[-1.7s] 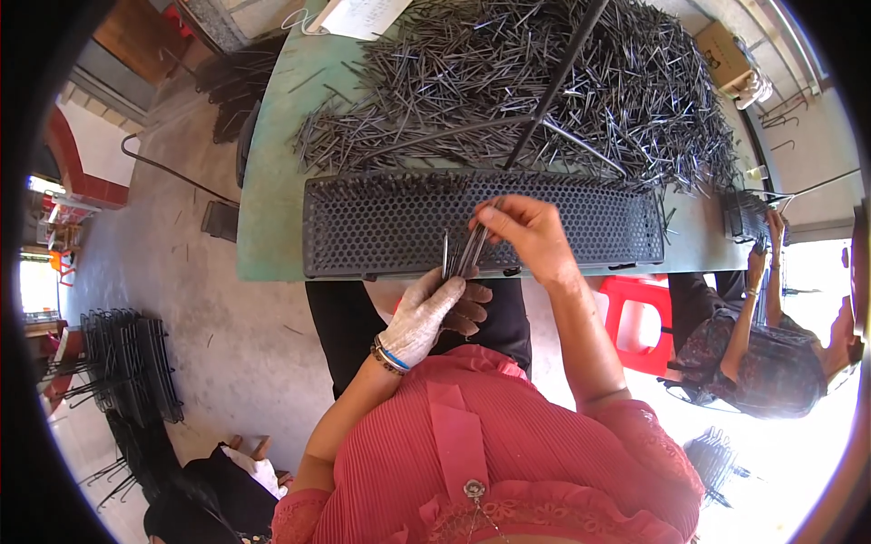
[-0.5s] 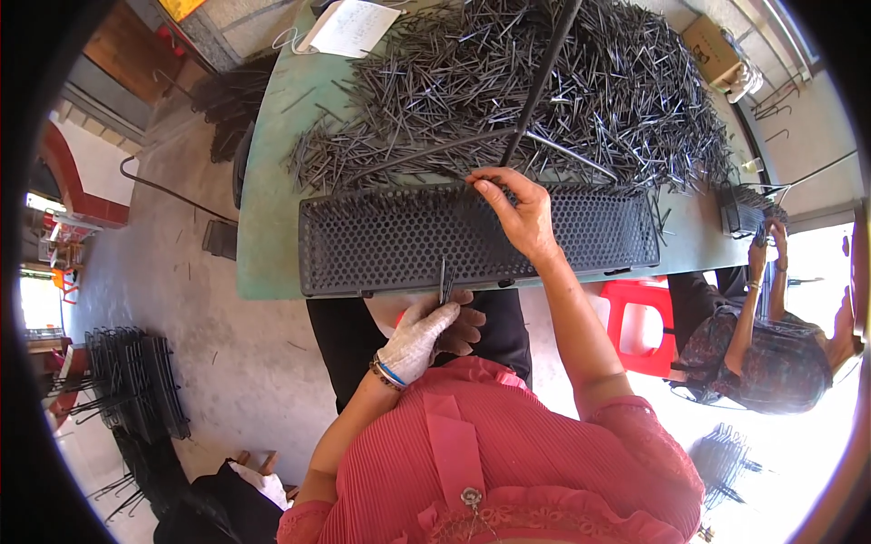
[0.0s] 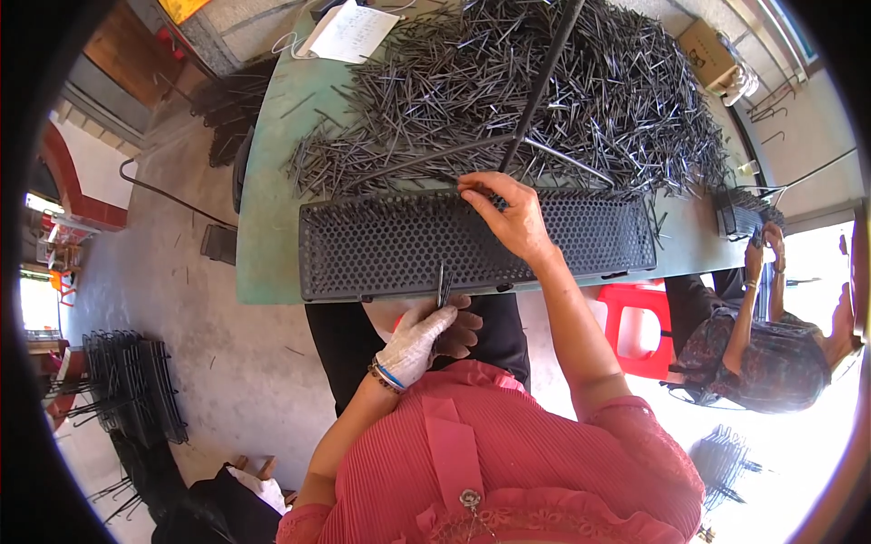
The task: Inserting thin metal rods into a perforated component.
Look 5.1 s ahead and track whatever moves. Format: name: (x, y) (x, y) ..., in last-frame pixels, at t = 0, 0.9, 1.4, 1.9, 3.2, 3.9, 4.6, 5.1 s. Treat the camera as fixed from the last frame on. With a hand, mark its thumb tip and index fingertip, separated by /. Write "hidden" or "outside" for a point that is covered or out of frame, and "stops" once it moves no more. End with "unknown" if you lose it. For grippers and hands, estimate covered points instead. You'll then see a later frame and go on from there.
small bunch of thin metal rods: (442, 286) (444, 282) (441, 285) (444, 283) (453, 294) (444, 308) hidden hidden
left hand: (451, 307)/(466, 305) (451, 303)/(465, 301) (448, 304)/(465, 299) (448, 300)/(463, 298) (452, 307)/(468, 304) (446, 317)/(462, 313) (349, 314)/(366, 301) (308, 271)/(301, 255)
right hand: (470, 195)/(465, 177) (472, 196)/(474, 182) (464, 201)/(463, 193) (466, 202)/(461, 192) (482, 181)/(480, 171) (469, 206)/(469, 187) (366, 223)/(364, 213) (301, 205)/(302, 196)

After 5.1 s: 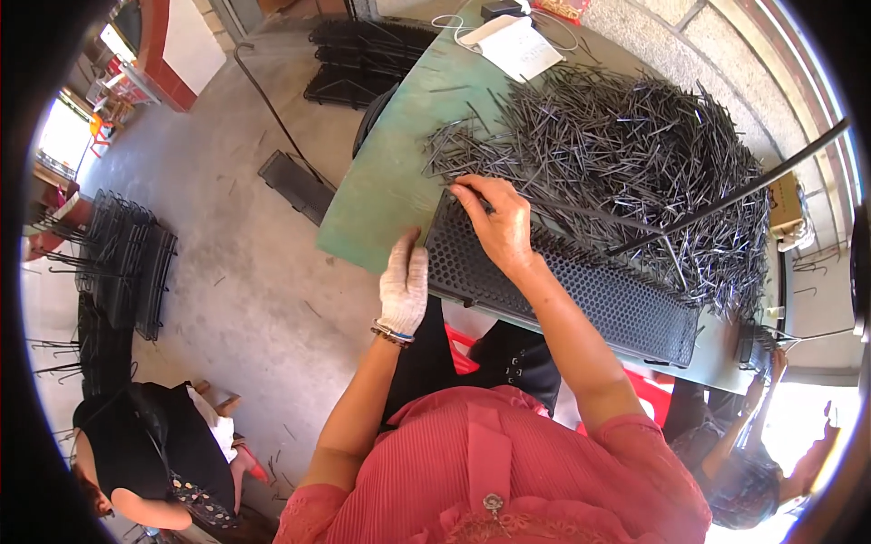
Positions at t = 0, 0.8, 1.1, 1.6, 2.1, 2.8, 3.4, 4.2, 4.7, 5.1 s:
black perforated tray with hooked handle: (561, 284) (561, 284) (558, 287) (555, 306) (555, 313) (554, 309) stops
thick bundle of thin metal rods: hidden hidden hidden hidden hidden hidden hidden (514, 140) (510, 141) (495, 132)
left hand: (419, 251)/(413, 232) (404, 242)/(406, 230) (411, 202)/(414, 136) (498, 188)/(526, 139) (496, 174)/(545, 141) (495, 191)/(535, 170) (498, 185)/(524, 157) (504, 193)/(520, 164) (500, 185)/(505, 164) (502, 153)/(500, 135)
right hand: (460, 191)/(464, 183) (479, 243)/(481, 232) (525, 320)/(523, 315) (542, 314)/(542, 308) (538, 311)/(540, 304) (534, 308)/(539, 299) (533, 306)/(538, 298) stops

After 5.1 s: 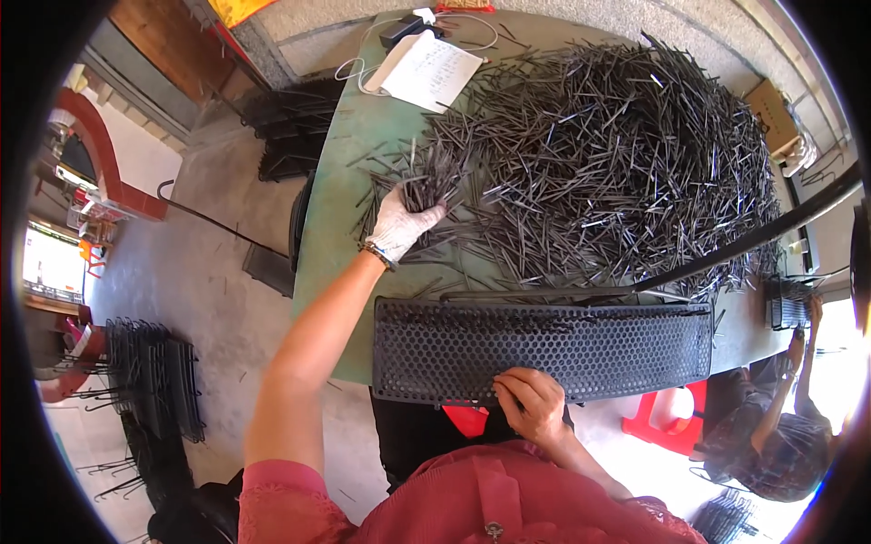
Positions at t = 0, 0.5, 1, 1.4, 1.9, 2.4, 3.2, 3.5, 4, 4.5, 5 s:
black perforated tray with hooked handle: (545, 352) (544, 354) (545, 356) (547, 355) (544, 355) (544, 355) (547, 338) (547, 338) (546, 330) stops
thick bundle of thin metal rods: (425, 190) (420, 208) (407, 181) (428, 202) (406, 178) (409, 190) (372, 175) (375, 191) (435, 374) (457, 406) (435, 410)
left hand: (439, 211)/(431, 191) (426, 195)/(430, 197) (429, 189)/(417, 177) (448, 201)/(437, 202) (421, 192)/(409, 171) (427, 205)/(419, 195) (389, 176)/(392, 168) (391, 207)/(390, 204) (458, 391)/(464, 375) (476, 427)/(482, 414) (447, 413)/(457, 400)

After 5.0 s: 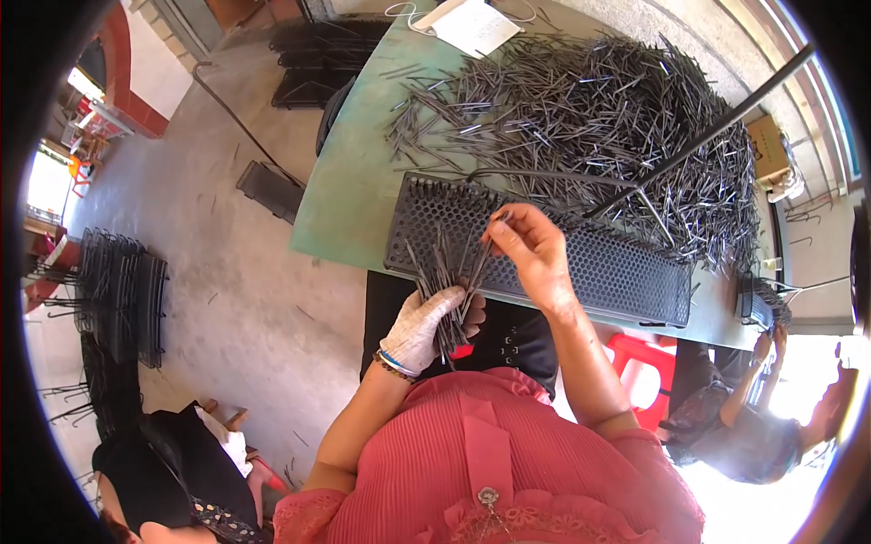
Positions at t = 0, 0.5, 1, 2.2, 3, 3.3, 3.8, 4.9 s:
thick bundle of thin metal rods: (444, 288) (434, 293) (443, 289) (424, 302) (343, 209) (338, 216) (347, 211) (354, 214)
left hand: (457, 289)/(465, 284) (445, 294)/(459, 292) (457, 299)/(462, 305) (437, 311)/(446, 302) (364, 208)/(354, 197) (364, 215)/(357, 206) (371, 211)/(358, 201) (377, 217)/(364, 205)
right hand: (497, 225)/(493, 217) (467, 209)/(467, 205) (474, 226)/(476, 217) (415, 177)/(419, 158) (411, 187)/(412, 172) (414, 190)/(413, 177) (467, 296)/(455, 275) (423, 184)/(426, 172)

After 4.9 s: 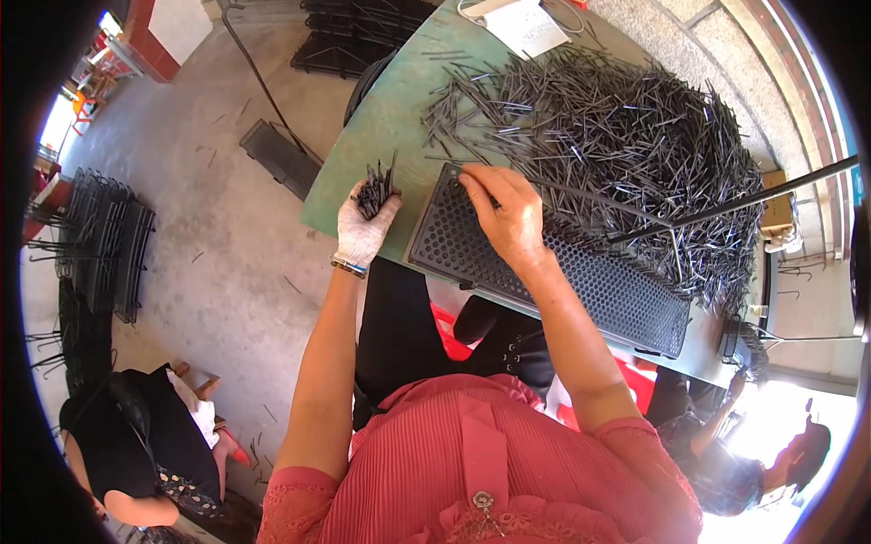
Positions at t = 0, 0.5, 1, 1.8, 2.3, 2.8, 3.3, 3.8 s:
thick bundle of thin metal rods: (374, 194) (377, 196) (375, 193) (374, 198) (373, 195) (351, 204) (391, 284) (364, 189)
left hand: (398, 201)/(386, 187) (402, 203)/(389, 190) (402, 201)/(388, 187) (397, 199)/(384, 186) (399, 200)/(387, 187) (384, 204)/(378, 195) (423, 290)/(417, 280) (383, 194)/(372, 175)
right hand: (468, 180)/(473, 168) (461, 184)/(466, 180) (469, 183)/(473, 174) (401, 174)/(410, 155) (453, 132)/(457, 131) (490, 213)/(486, 211) (450, 272)/(445, 260) (490, 181)/(499, 151)

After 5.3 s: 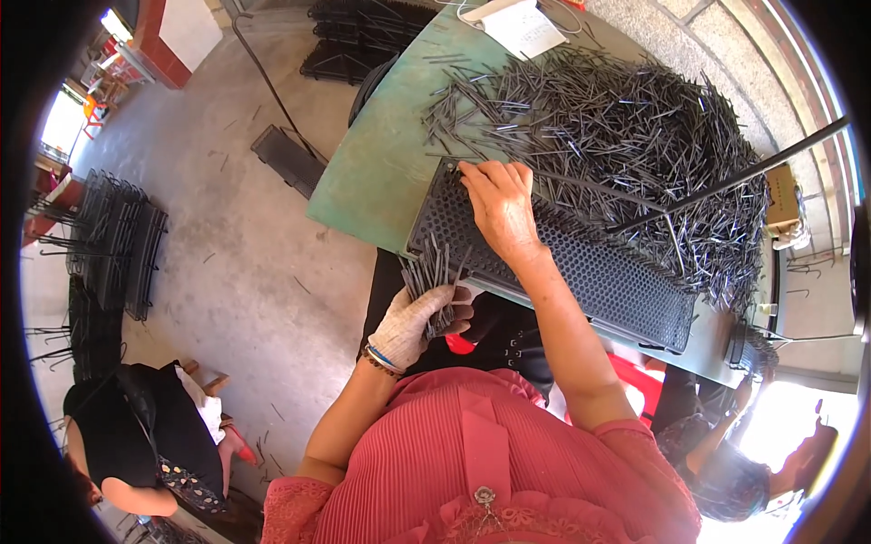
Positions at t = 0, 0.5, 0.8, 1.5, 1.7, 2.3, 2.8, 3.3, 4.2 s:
thick bundle of thin metal rods: (433, 280) (433, 281) (428, 280) (447, 284) (450, 284) (449, 286) (460, 286) (472, 286) (471, 285)
left hand: (448, 290)/(454, 281) (452, 300)/(455, 283) (448, 295)/(451, 279) (464, 291)/(469, 282) (467, 295)/(472, 285) (466, 299)/(473, 292) (478, 305)/(486, 292) (488, 297)/(492, 295) (492, 303)/(497, 295)
right hand: (468, 184)/(465, 164) (467, 188)/(464, 170) (465, 201)/(468, 183) (514, 194)/(516, 182) (506, 178)/(513, 167) (486, 190)/(489, 181) (480, 244)/(474, 243) (520, 182)/(528, 166) (495, 240)/(497, 235)

